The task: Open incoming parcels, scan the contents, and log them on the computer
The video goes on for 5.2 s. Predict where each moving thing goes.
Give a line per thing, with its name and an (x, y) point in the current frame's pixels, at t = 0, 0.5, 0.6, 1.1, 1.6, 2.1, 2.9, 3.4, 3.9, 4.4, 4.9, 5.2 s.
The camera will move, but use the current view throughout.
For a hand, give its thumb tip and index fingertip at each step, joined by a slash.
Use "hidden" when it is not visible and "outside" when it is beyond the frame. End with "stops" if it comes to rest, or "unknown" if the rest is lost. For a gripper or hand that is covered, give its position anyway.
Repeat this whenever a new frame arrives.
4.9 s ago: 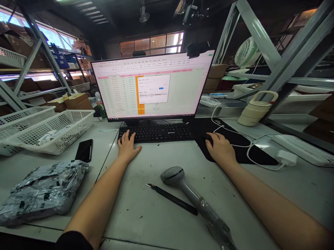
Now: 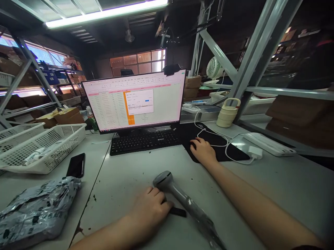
black craft knife: (165, 206) (166, 207) (167, 207) (166, 209) (163, 211) (163, 209) (161, 209) (161, 208) (162, 209) (162, 212) stops
left hand: (165, 207)/(171, 204) (167, 207)/(169, 207) (167, 207)/(172, 206) (166, 211)/(172, 209) (166, 213)/(171, 212) (166, 216)/(171, 213) (167, 217)/(174, 212) (168, 217)/(175, 213) (169, 217)/(174, 213) (169, 217)/(174, 213) (171, 219)/(174, 214) (172, 219)/(174, 215)

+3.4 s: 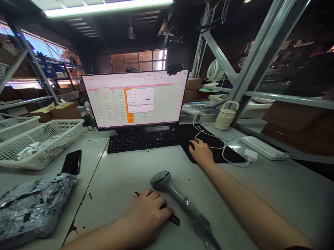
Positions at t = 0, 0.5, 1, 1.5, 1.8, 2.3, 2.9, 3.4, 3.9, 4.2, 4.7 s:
black craft knife: (157, 208) (158, 209) (157, 212) (157, 212) (157, 212) (157, 212) (157, 212) (156, 212) stops

